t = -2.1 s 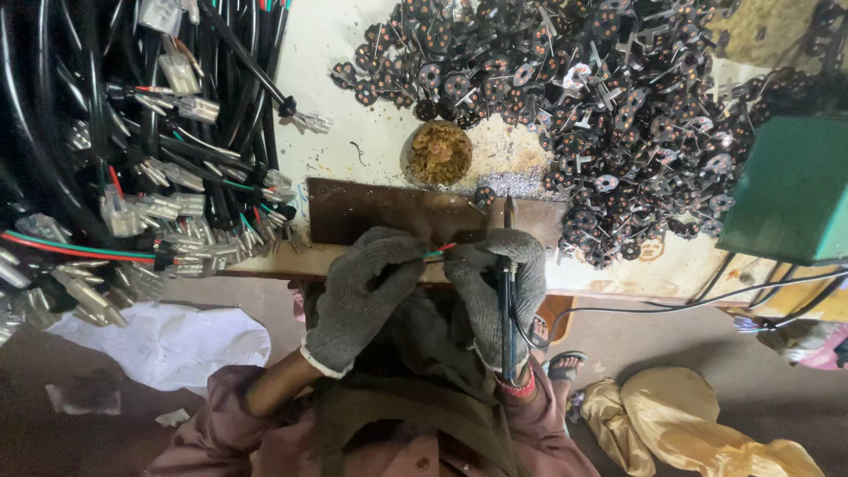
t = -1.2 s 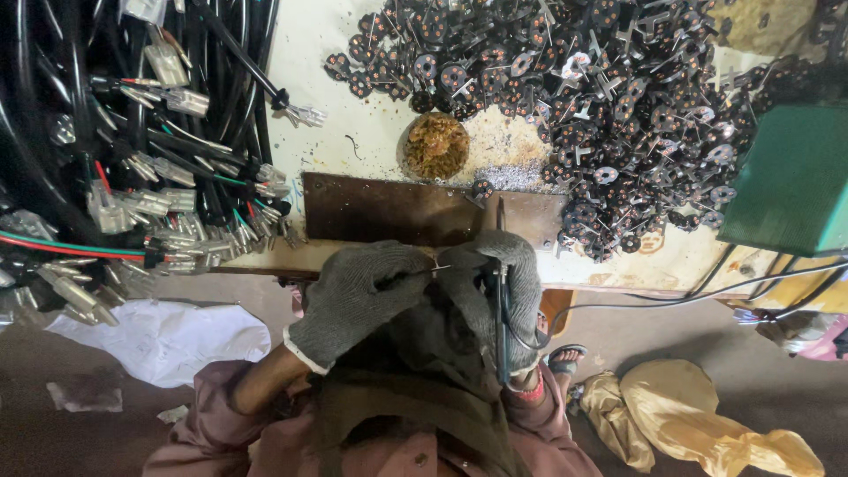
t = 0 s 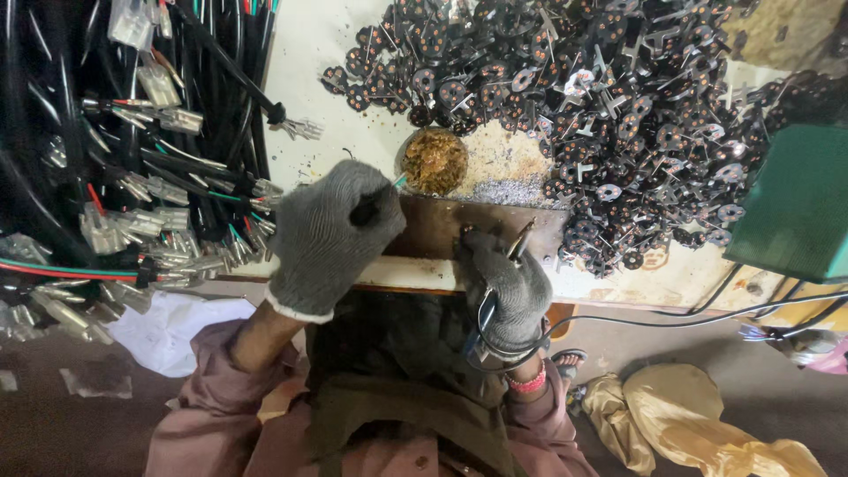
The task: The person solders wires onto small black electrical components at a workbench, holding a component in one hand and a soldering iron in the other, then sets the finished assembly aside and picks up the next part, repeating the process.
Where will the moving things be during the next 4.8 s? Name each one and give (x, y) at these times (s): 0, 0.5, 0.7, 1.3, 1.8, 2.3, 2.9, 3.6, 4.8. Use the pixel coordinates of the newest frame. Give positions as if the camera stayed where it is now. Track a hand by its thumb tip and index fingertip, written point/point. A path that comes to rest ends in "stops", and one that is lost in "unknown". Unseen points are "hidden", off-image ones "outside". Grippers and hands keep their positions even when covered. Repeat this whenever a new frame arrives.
soldering iron: (493, 291) (487, 287) (495, 286) (502, 313) (486, 317) (491, 310) (486, 317) (490, 312) (517, 296)
black cable with colored wires: (387, 192) (402, 234) (410, 242) (307, 277) stops
small round black component: (466, 232) (447, 231) (446, 223) (446, 223) (446, 223) (446, 223) (446, 223) (446, 223) (441, 242)
left hand: (395, 201)/(384, 193) (406, 235)/(399, 228) (427, 247)/(417, 240) (435, 243)/(424, 243) (440, 250)/(432, 242) (442, 242)/(433, 236) (440, 249)/(433, 240) (440, 247)/(432, 243) (434, 254)/(423, 251)
right hand: (471, 251)/(472, 250) (451, 246)/(472, 240) (443, 270)/(488, 244) (502, 306)/(504, 278) (465, 306)/(473, 289) (464, 304)/(473, 286) (460, 305)/(469, 284) (462, 308)/(471, 285) (512, 272)/(503, 252)

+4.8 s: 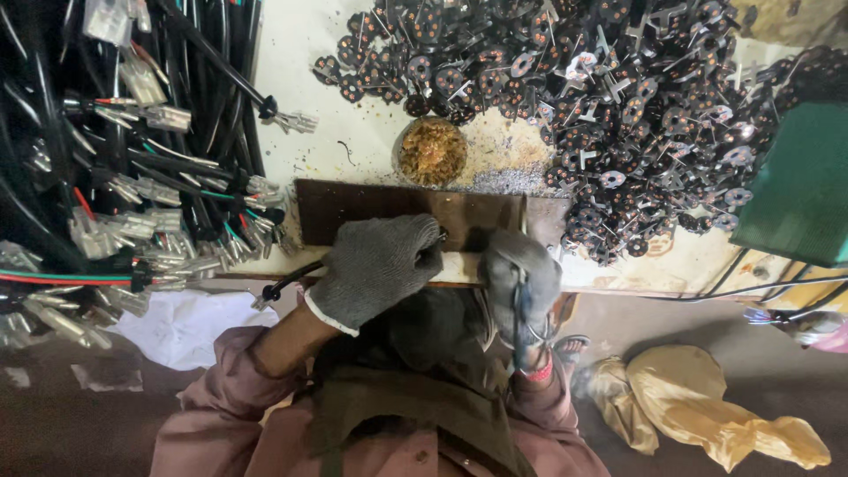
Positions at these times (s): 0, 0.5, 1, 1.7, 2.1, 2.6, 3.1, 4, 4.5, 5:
soldering iron: (519, 285) (498, 266) (457, 309) (505, 292) (509, 286) (525, 292) (483, 286) (486, 275) (490, 271) (499, 306)
black cable with colored wires: (305, 272) (304, 272) (430, 243) (418, 250) (420, 246) (387, 153) (427, 264) (309, 281) (306, 279) (309, 274)
small round black component: (441, 233) (441, 231) (441, 229) (425, 217) (431, 220) (380, 122) (437, 237) (449, 223) (449, 224) (448, 230)
left hand: (435, 245)/(423, 242) (442, 255)/(429, 237) (436, 238)/(421, 236) (426, 264)/(425, 253) (433, 260)/(436, 253) (399, 176)/(391, 163) (428, 272)/(425, 260) (436, 233)/(433, 220) stops
right hand: (514, 262)/(504, 241) (465, 239)/(487, 212) (425, 283)/(443, 268) (451, 270)/(493, 250) (465, 251)/(506, 240) (486, 253)/(522, 244) (449, 259)/(462, 236) (443, 243)/(465, 224) (448, 245)/(471, 221) (461, 285)/(471, 274)

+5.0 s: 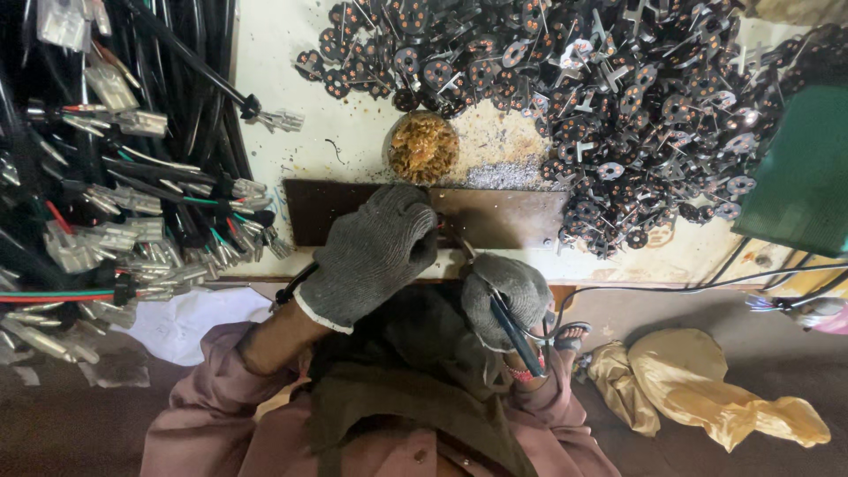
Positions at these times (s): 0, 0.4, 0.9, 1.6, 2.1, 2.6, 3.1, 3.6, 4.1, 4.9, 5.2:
soldering iron: (497, 302) (479, 308) (488, 300) (484, 303) (487, 299) (484, 303) (560, 324) (527, 159) (516, 279) (515, 287) (506, 272)
black cable with colored wires: (302, 276) (304, 277) (304, 275) (302, 274) (303, 274) (304, 274) (279, 274) (272, 282) (269, 284) (305, 272) (403, 239)
small round black component: (443, 228) (440, 225) (441, 222) (441, 223) (440, 220) (441, 227) (416, 222) (406, 221) (404, 220) (445, 231) (453, 232)
left hand: (431, 232)/(424, 223) (434, 248)/(427, 236) (435, 243)/(428, 230) (435, 244)/(424, 232) (436, 249)/(424, 230) (434, 241)/(425, 234) (412, 236)/(401, 227) (397, 226)/(388, 223) (392, 225)/(382, 227) (438, 249)/(428, 239) (388, 249)/(387, 222)
right hand: (459, 281)/(468, 271) (461, 284)/(465, 277) (458, 281)/(468, 274) (452, 285)/(467, 273) (458, 282)/(470, 268) (458, 291)/(465, 274) (552, 319)/(543, 283) (504, 122)/(531, 107) (489, 225)/(511, 209) (520, 254)/(524, 233) (478, 241)/(497, 222)

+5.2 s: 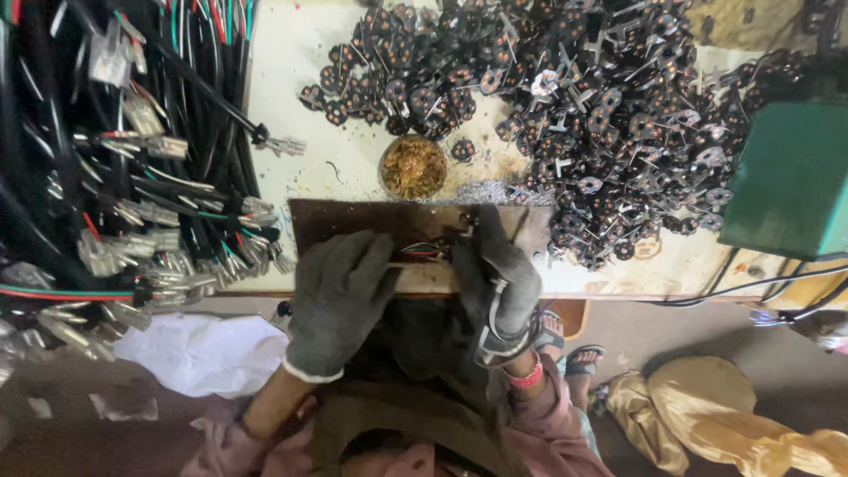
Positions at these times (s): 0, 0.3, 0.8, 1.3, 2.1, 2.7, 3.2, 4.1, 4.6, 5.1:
soldering iron: (501, 285) (538, 289) (528, 277) (526, 283) (492, 304) (489, 304) (502, 304) (504, 299) (502, 285) (474, 287)
black cable with colored wires: (400, 254) (448, 246) hidden hidden hidden hidden hidden hidden hidden hidden
black cable with colored wires: hidden hidden (203, 74) (407, 273) (416, 264) (414, 273) (420, 283) (427, 284) (383, 194) (403, 244)
small round black component: (448, 246) (513, 231) hidden hidden hidden hidden hidden hidden hidden hidden
small round black component: (468, 219) (468, 219) (468, 219) (468, 219) (468, 219) (468, 219) (468, 219) (468, 219) (471, 219) (432, 231)
left hand: (387, 265)/(385, 238) (432, 249)/(426, 217) (268, 112)/(223, 79) (399, 317)/(386, 258) (411, 277)/(408, 265) (417, 290)/(415, 274) (419, 295)/(420, 283) (429, 292)/(427, 283) (397, 204)/(378, 196) (405, 248)/(399, 238)
right hand: (473, 256)/(490, 238) (519, 255)/(539, 253) (506, 243)/(519, 240) (501, 270)/(513, 251) (454, 273)/(470, 257) (435, 288)/(455, 259) (452, 285)/(477, 256) (457, 276)/(486, 255) (470, 242)/(499, 239) (437, 254)/(459, 238)

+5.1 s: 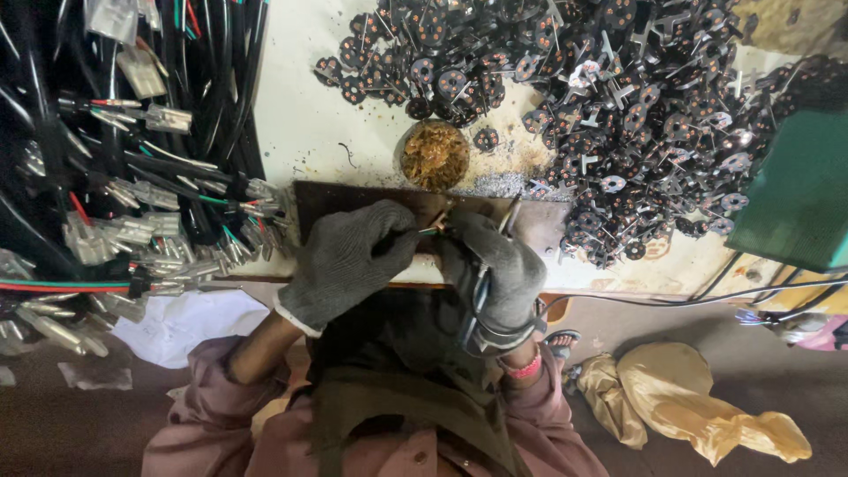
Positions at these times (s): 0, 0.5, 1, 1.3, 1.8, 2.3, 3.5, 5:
soldering iron: (482, 281) (495, 306) (481, 310) (486, 309) (493, 307) (483, 307) (486, 304) (511, 273)
black cable with colored wires: (411, 233) (298, 288) (306, 283) (307, 285) (307, 282) stops
left hand: (413, 237)/(407, 227) (429, 240)/(419, 235) (434, 247)/(424, 239) (438, 246)/(427, 240) (432, 245)/(426, 234) (433, 245)/(422, 241) (435, 248)/(428, 236) (435, 255)/(421, 247)
right hand: (445, 245)/(470, 230) (471, 287)/(475, 272) (456, 283)/(468, 276) (460, 284)/(468, 276) (462, 285)/(469, 274) (457, 287)/(466, 273) (458, 284)/(469, 272) (471, 242)/(494, 227)

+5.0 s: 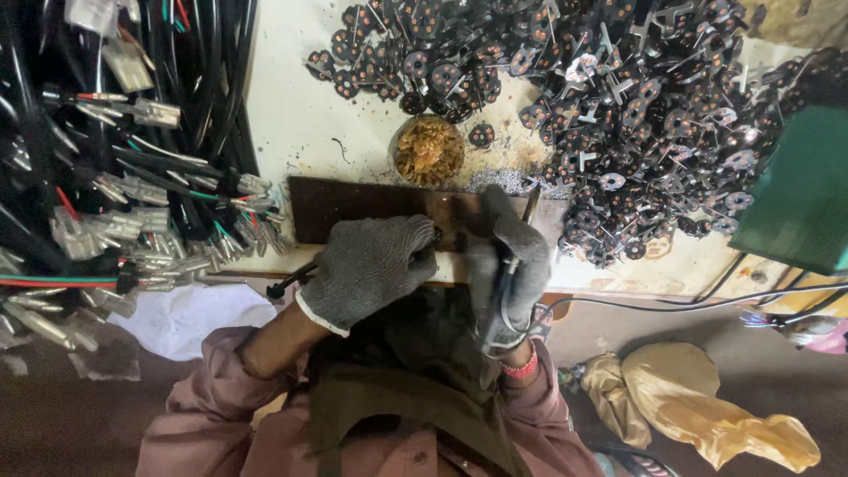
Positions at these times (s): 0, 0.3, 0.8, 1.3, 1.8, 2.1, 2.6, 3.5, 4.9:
soldering iron: (509, 272) (478, 264) (447, 300) (483, 301) (503, 291) stops
black cable with colored wires: (301, 273) (298, 275) (423, 234) (424, 234) (423, 234) (423, 240) (427, 243) (429, 244) (396, 228)
small round black component: (436, 233) (434, 229) (432, 223) (436, 223) (426, 218) (425, 225) (428, 227) (425, 221) (403, 204)
left hand: (432, 252)/(418, 244) (436, 255)/(422, 237) (426, 233)/(410, 229) (434, 234)/(421, 229) (413, 267)/(421, 251) (422, 275)/(426, 261) (422, 273)/(427, 260) (430, 273)/(434, 262) (402, 257)/(398, 248)
right hand: (468, 239)/(492, 225) (442, 227)/(474, 200) (431, 279)/(433, 265) (436, 278)/(444, 264) (459, 268)/(495, 244) (489, 293)/(496, 253) (465, 286)/(478, 251) (455, 283)/(498, 254) (462, 248)/(478, 238)

